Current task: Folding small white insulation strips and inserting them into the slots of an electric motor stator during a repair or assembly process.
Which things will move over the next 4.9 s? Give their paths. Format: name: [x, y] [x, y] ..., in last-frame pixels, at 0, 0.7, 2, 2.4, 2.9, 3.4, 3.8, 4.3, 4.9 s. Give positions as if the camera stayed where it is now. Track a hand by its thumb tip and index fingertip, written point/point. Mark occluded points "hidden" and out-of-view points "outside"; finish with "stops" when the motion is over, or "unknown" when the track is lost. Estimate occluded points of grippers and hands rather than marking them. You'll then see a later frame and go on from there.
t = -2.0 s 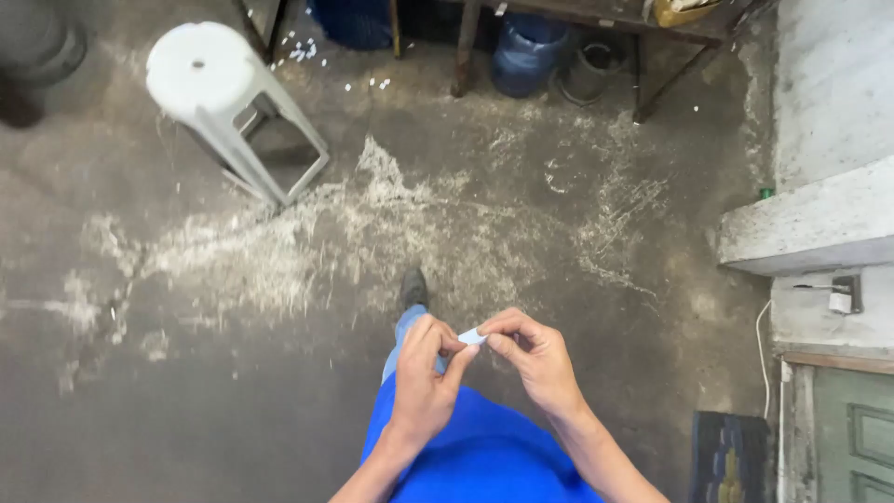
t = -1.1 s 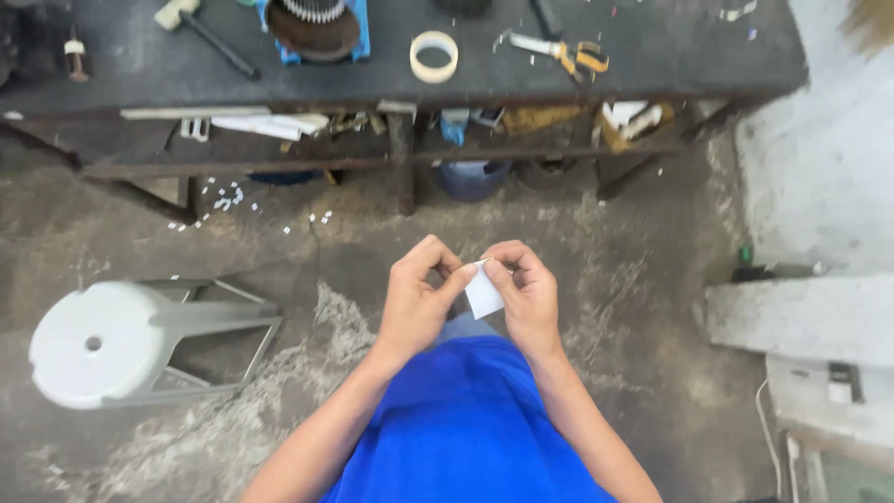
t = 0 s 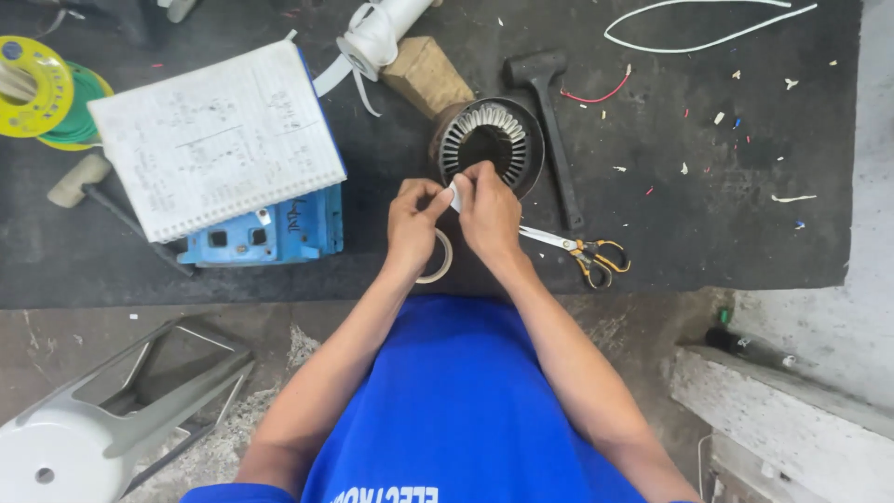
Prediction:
small white insulation strip: [455, 196] [466, 207] [475, 221] [481, 227] [541, 251] [567, 253] [574, 251] [523, 236] [520, 238]
left hand: [451, 192]/[446, 201] [462, 192]/[455, 204] [466, 221]/[462, 224] [469, 245]/[469, 249] [543, 247]/[538, 244] [565, 253]/[548, 217] [568, 258]/[570, 242] [525, 254]/[526, 252] [521, 261]/[526, 255]
right hand: [459, 175]/[469, 180] [465, 182]/[469, 184] [469, 205]/[470, 202] [499, 229]/[493, 215] [552, 252]/[556, 206] [574, 257]/[577, 234] [572, 255]/[578, 244] [531, 253]/[536, 249] [528, 262]/[533, 256]

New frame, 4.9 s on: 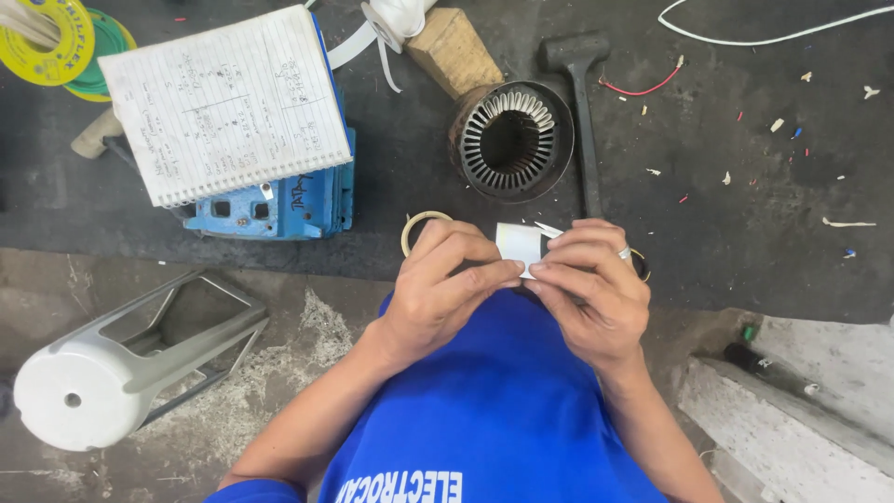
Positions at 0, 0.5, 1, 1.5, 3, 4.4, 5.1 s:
small white insulation strip: [518, 247] [451, 300] [488, 336] [492, 231] [493, 187] [493, 207] [507, 202]
left hand: [515, 273]/[521, 269] [447, 335]/[448, 312] [476, 362]/[468, 354] [481, 222]/[476, 216] [481, 177]/[476, 198] [468, 198]/[471, 210] [488, 186]/[485, 194]
right hand: [526, 273]/[531, 268] [474, 301]/[487, 306] [488, 289]/[499, 284] [491, 207]/[497, 207] [496, 155]/[504, 153] [479, 176]/[489, 171] [498, 168]/[501, 164]

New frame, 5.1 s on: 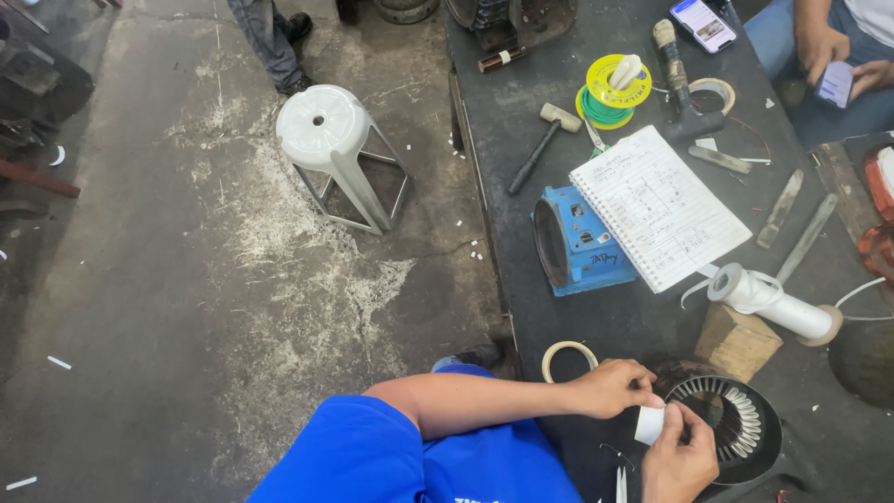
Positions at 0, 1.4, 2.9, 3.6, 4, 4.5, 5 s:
small white insulation strip: [650, 425] [656, 424] [641, 398] [637, 409] [606, 436] [613, 434] [617, 441]
left hand: [662, 402]/[646, 402] [665, 401]/[637, 403] [636, 379]/[629, 384] [617, 393]/[608, 399] [629, 435]/[629, 429] [620, 429]/[623, 427] [617, 439]/[611, 435]
right hand: [677, 407]/[677, 408] [683, 406]/[681, 412] [648, 426]/[677, 418] [654, 420]/[656, 417] [623, 433]/[624, 429] [626, 435]/[633, 427] [624, 439]/[627, 438]

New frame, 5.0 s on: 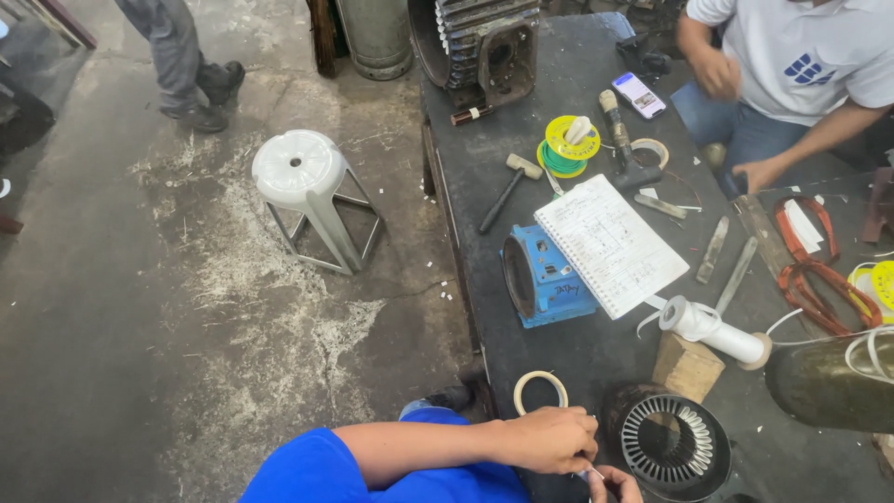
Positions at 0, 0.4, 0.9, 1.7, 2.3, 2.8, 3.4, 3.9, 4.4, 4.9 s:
small white insulation strip: [587, 474] [579, 481] [583, 480] [581, 492] [590, 494] [604, 499] [586, 468] [550, 456] [590, 478] outside
left hand: [587, 468]/[581, 465] [578, 464]/[583, 465] [564, 464]/[571, 461] [573, 469]/[577, 469] [581, 472]/[584, 472] [598, 480]/[606, 484] [577, 453]/[577, 459] [543, 434]/[545, 431] [655, 398]/[649, 385] [695, 411]/[684, 394]
right hand: [593, 474]/[596, 472] [586, 470]/[597, 467] [583, 476]/[586, 464] [556, 490]/[586, 468] [570, 482]/[587, 474] [595, 489]/[606, 485] [581, 464]/[589, 456] [548, 442]/[548, 438] [588, 483]/[585, 489] outside

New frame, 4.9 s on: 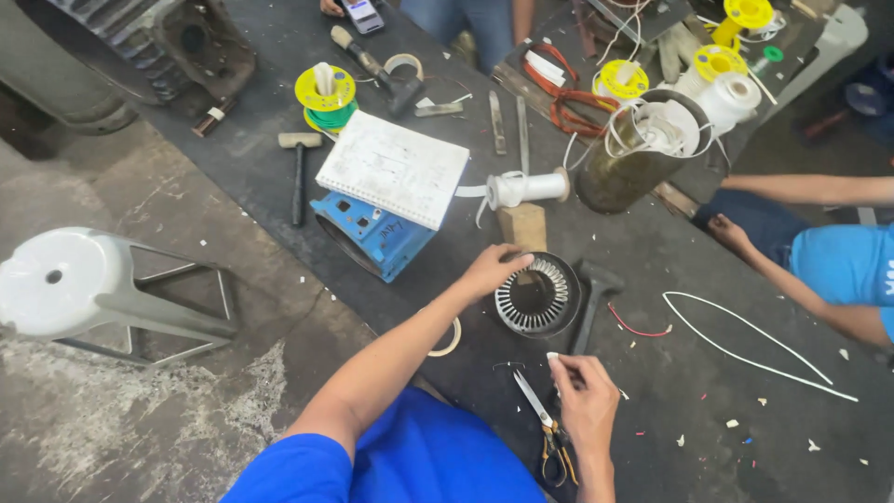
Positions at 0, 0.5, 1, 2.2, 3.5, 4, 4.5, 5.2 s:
small white insulation strip: [553, 356] [557, 329] [547, 337] hidden [593, 330] hidden hidden hidden
round slotted motor stator: [536, 295] [536, 301] [543, 317] [548, 308] [581, 319] stops
left hand: [532, 259]/[525, 251] [544, 253]/[546, 254] [551, 279]/[559, 271] [556, 284]/[562, 277] [612, 293]/[609, 291] [612, 289]/[583, 293] [612, 287]/[593, 285] [623, 293]/[615, 295]
right hand: [554, 361]/[552, 365] [557, 332]/[561, 333] [548, 335]/[553, 338] [550, 342]/[553, 343] [588, 334]/[592, 342] [584, 331]/[592, 336] [586, 329]/[597, 339] [594, 346]/[595, 346]

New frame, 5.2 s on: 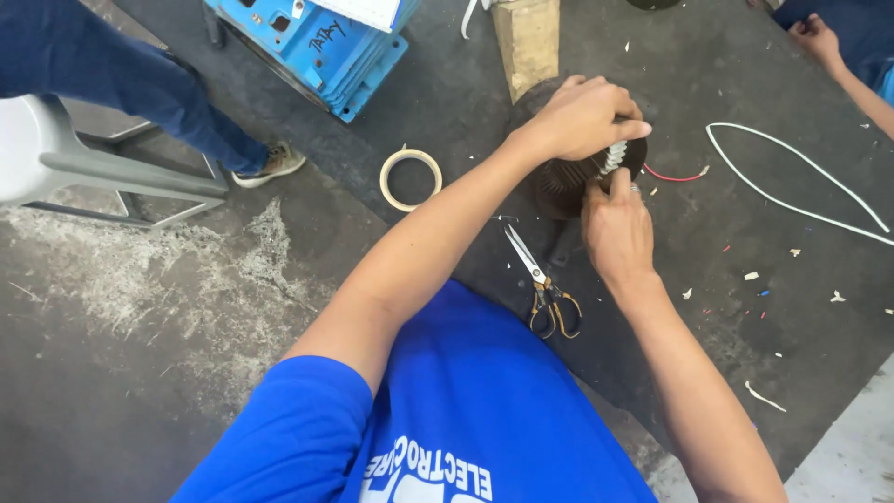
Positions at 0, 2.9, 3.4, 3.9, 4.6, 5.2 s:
round slotted motor stator: [580, 159] hidden hidden hidden [571, 143] [573, 148]
right hand: [597, 199]/[599, 200] [592, 169]/[590, 170] [597, 175]/[597, 168] [596, 169]/[606, 178] [589, 177]/[595, 172] [593, 178]/[600, 180]

